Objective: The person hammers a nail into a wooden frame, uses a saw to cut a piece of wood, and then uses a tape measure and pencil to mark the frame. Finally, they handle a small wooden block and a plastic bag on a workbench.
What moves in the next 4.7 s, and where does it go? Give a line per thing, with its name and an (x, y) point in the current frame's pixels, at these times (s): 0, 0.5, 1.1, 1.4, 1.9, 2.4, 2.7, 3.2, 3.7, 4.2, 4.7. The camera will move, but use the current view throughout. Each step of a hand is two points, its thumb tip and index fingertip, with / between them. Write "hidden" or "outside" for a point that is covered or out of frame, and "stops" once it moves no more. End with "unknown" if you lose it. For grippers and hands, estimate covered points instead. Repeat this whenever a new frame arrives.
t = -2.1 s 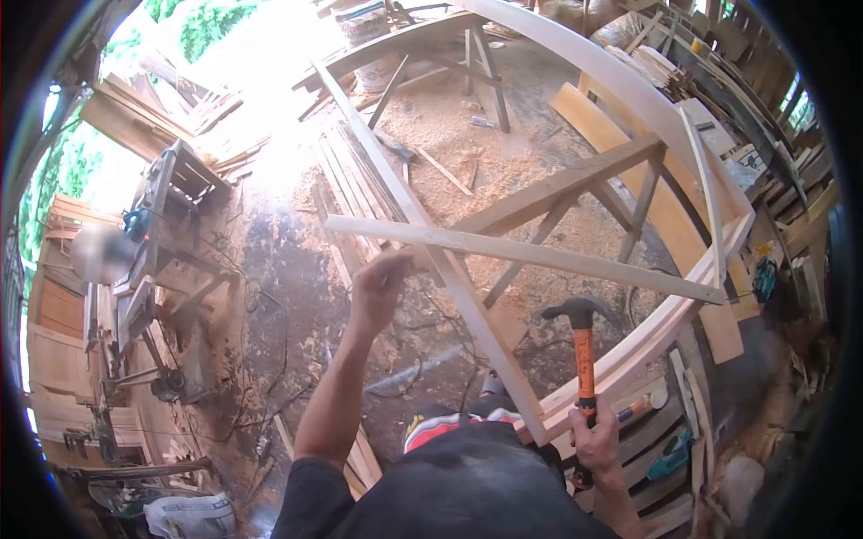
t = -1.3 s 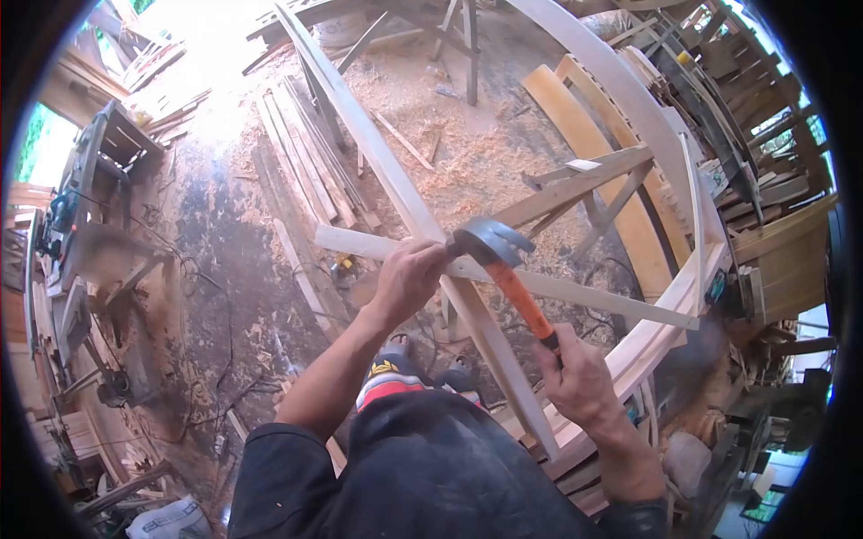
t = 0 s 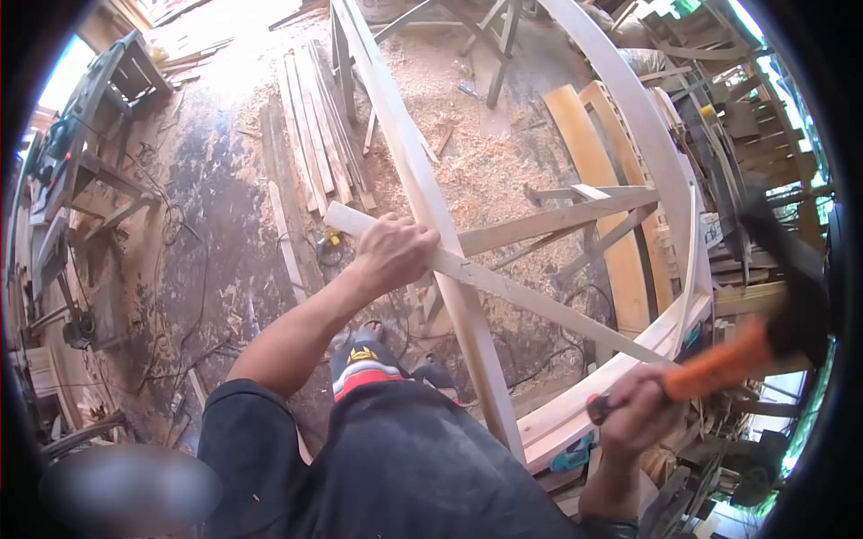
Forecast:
claw hammer with orange and black handle: (715, 369) (666, 398) (588, 319) (543, 311) (671, 382) (581, 318) (491, 245) (452, 210) (457, 149) (441, 155) (533, 242)
small metal nail: (460, 264) (460, 264) (460, 264) (460, 264) (460, 264) (460, 264) (460, 264) (437, 246) (437, 228) hidden hidden
left hand: (427, 256)/(421, 248) (426, 253)/(418, 246) (423, 250)/(419, 245) (430, 256)/(425, 250) (425, 253)/(423, 246) (429, 262)/(428, 243) (426, 269)/(422, 243) (426, 263)/(418, 243) (423, 218)/(402, 236) (417, 219)/(406, 234) (428, 247)/(413, 258)
right hand: (628, 376)/(625, 372) (572, 381)/(580, 382) (567, 367)/(573, 369) (541, 362)/(550, 358) (604, 382)/(598, 383) (605, 343)/(618, 337) (529, 251)/(532, 246) (496, 209)/(505, 201) (485, 142)/(478, 88) (487, 87)/(505, 88) (705, 161)/(699, 195)

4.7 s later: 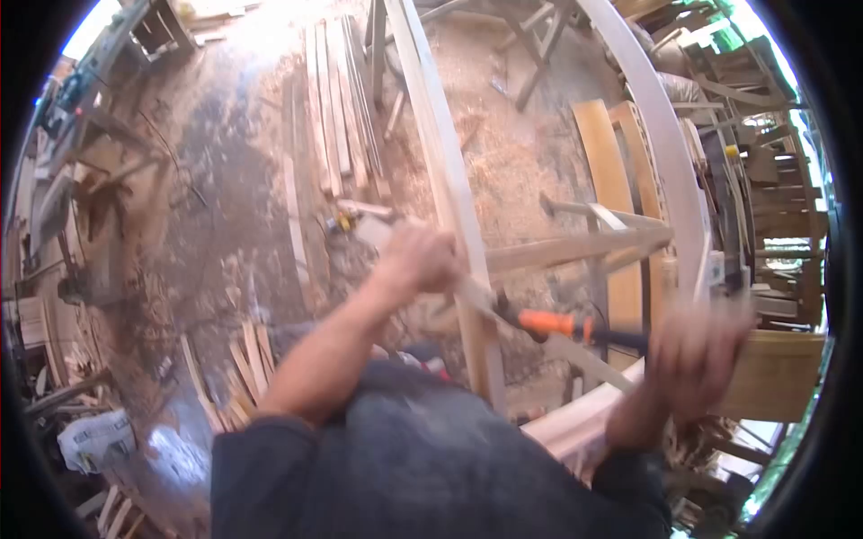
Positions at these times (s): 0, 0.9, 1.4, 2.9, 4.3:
claw hammer with orange and black handle: (580, 329) (617, 517) (528, 532) (668, 403) (686, 342)
left hand: (457, 276)/(440, 283) (548, 358)/(571, 338) (606, 386)/(606, 376) (644, 399)/(645, 383) (705, 273)/(703, 271)
right hand: (746, 304)/(730, 329) outside (536, 532)/(540, 534) (664, 402)/(665, 403) (687, 345)/(686, 344)

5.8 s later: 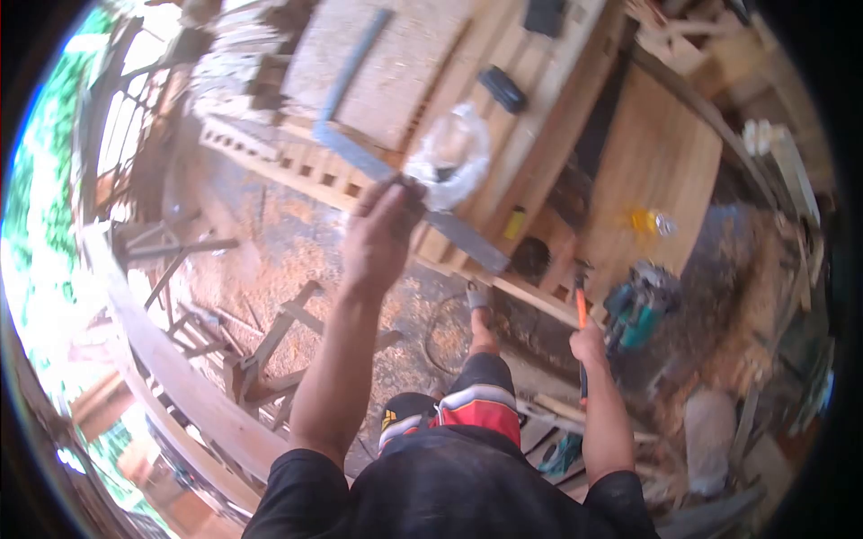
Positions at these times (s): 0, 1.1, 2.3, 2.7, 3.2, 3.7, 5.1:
claw hammer with orange and black handle: (583, 321) (250, 525) outside outside (248, 535) (246, 534) (253, 529)
small metal nail: hidden outside (242, 531) (241, 522) hidden hidden hidden
left hand: (395, 189)/(402, 175) outside (243, 527)/(242, 525) (242, 518)/(241, 516) (241, 519)/(240, 517) (241, 518)/(240, 517) (234, 511)/(237, 508)
right hand: (579, 333)/(584, 318) (271, 534)/(272, 527) outside outside outside outside (261, 538)/(261, 538)

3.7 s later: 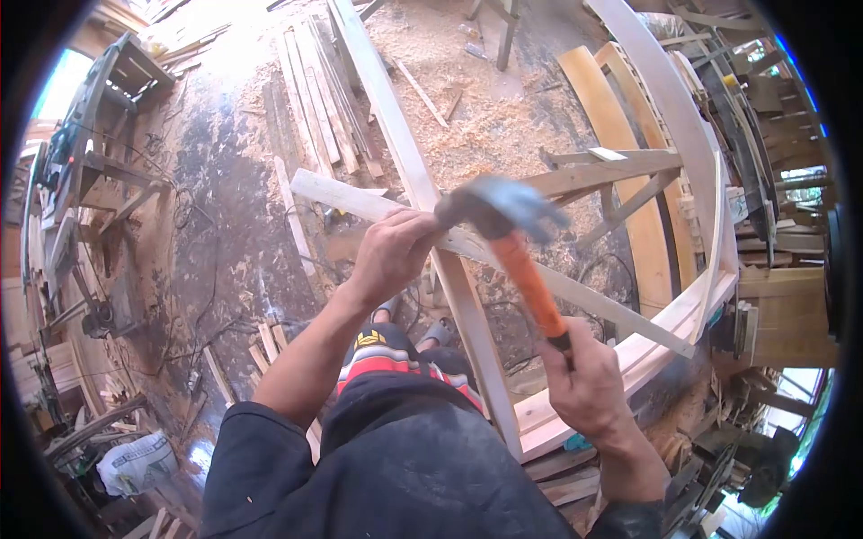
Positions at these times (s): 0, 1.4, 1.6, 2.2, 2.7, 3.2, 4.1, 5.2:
claw hammer with orange and black handle: (533, 290) (510, 295) (730, 391) (503, 282) (611, 354) (604, 437) hidden (717, 316)
left hand: (436, 234)/(442, 226) (400, 194)/(396, 200) (398, 189)/(392, 199) (399, 194)/(397, 200) (401, 191)/(396, 196) (460, 205)/(457, 182) (642, 338)/(643, 324) (723, 240)/(718, 237)
right hand: (547, 348)/(559, 330) (517, 348)/(531, 345) (578, 385)/(593, 373) (517, 332)/(521, 329) (529, 356)/(541, 353) (592, 440)/(598, 436) (491, 495)/(486, 495) (714, 324)/(712, 326)

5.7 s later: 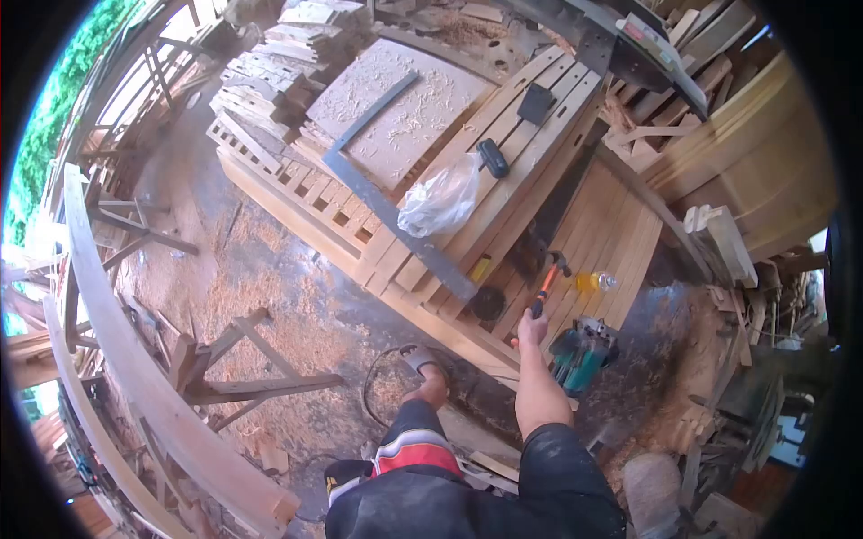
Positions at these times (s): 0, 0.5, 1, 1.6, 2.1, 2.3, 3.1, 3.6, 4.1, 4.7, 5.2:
claw hammer with orange and black handle: (542, 294) (550, 259) hidden hidden hidden hidden hidden hidden hidden hidden hidden
dark hand saw: (554, 209) (542, 243) hidden hidden (182, 433) (252, 528) (280, 530) (277, 516) (286, 513) (304, 503) (297, 533)
left hand: (198, 501)/(192, 496) (200, 498)/(188, 492) (202, 510)/(183, 507) outside outside outside outside outside outside outside outside
right hand: (527, 309)/(535, 312) (528, 282)/(543, 274) (464, 246)/(467, 231) (294, 374)/(308, 348) outside outside outside outside outside outside outside

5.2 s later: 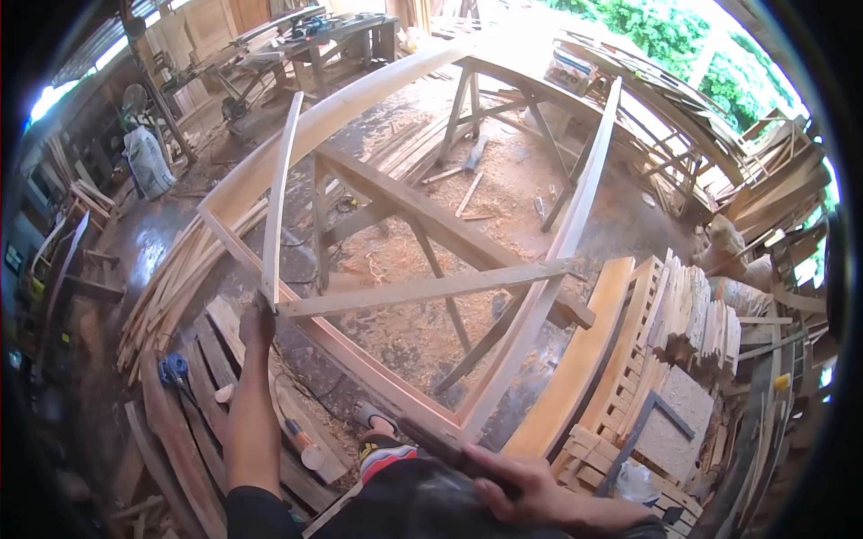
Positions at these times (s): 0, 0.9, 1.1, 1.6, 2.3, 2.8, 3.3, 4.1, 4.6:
dark hand saw: (405, 424) (285, 323) (425, 438) (380, 402) (361, 400) (379, 408) (326, 368) (382, 406) (377, 411)
right hand: (455, 478)/(445, 437) (305, 353)/(300, 323) (478, 498)/(472, 454) (439, 459)/(432, 428) (443, 463)/(433, 432) (484, 488)/(472, 460) (372, 423)/(366, 386) (451, 470)/(440, 431) (477, 486)/(465, 452)

